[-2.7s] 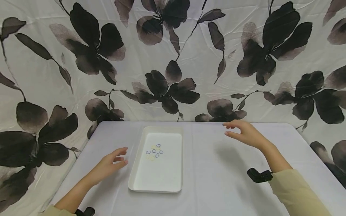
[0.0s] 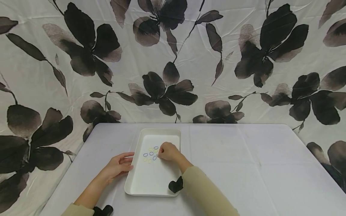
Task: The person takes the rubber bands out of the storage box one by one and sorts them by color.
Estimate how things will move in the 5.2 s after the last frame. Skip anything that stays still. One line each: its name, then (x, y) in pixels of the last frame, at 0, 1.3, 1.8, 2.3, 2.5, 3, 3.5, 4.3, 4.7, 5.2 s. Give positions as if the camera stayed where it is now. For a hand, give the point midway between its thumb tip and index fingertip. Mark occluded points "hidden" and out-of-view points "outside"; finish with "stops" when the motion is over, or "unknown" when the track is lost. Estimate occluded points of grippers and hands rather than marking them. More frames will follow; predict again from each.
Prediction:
blue rubber band: (158, 155) (167, 144) (177, 141) (185, 140) (188, 140) (195, 140) (197, 141) (195, 145) stops
right hand: (155, 155) (164, 145) (172, 141) (180, 140) (183, 140) (190, 139) (192, 140) (190, 143) (191, 143) (189, 138)

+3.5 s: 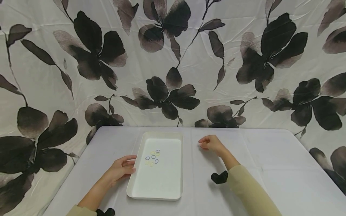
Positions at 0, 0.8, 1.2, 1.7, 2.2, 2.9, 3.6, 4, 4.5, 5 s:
right hand: (194, 144) (192, 147) (193, 147) (191, 142) (181, 139) (166, 143) (154, 153) (153, 158) (152, 159) (153, 161)

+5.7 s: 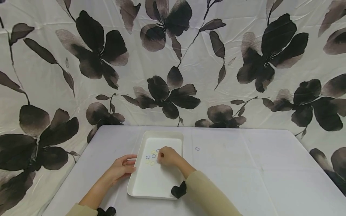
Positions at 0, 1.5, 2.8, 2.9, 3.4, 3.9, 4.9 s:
blue rubber band: (159, 161) (165, 154) (180, 147) (182, 147) (190, 146) (197, 148) (203, 149)
right hand: (156, 159) (160, 152) (176, 147) (177, 146) (184, 145) (192, 145) (198, 148)

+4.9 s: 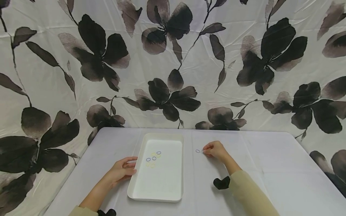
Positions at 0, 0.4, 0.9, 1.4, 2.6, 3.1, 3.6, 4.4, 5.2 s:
right hand: (198, 150) (198, 150) (198, 150) (199, 146) (181, 145) (171, 146) (161, 152) (151, 161) (149, 164)

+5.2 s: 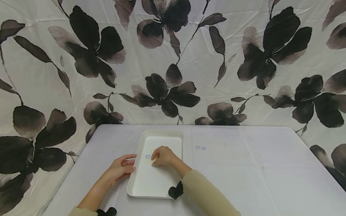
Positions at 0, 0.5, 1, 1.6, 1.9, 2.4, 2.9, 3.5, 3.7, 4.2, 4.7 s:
yellow rubber band: (152, 163) (153, 163) (154, 163) (159, 159) (161, 157) (169, 152) (177, 149) (186, 149) (189, 149) (194, 152) (196, 155)
right hand: (149, 162) (150, 163) (151, 163) (155, 159) (157, 156) (164, 149) (172, 147) (181, 147) (184, 147) (189, 151) (190, 153)

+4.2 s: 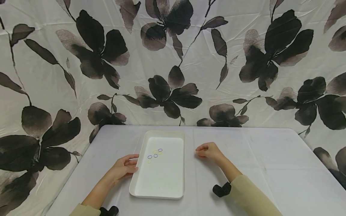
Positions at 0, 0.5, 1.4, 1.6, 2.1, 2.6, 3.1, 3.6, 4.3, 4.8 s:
right hand: (191, 152) (192, 154) (192, 155) (193, 153) (189, 147) (180, 144) (170, 147) (167, 150) (156, 153) (148, 159)

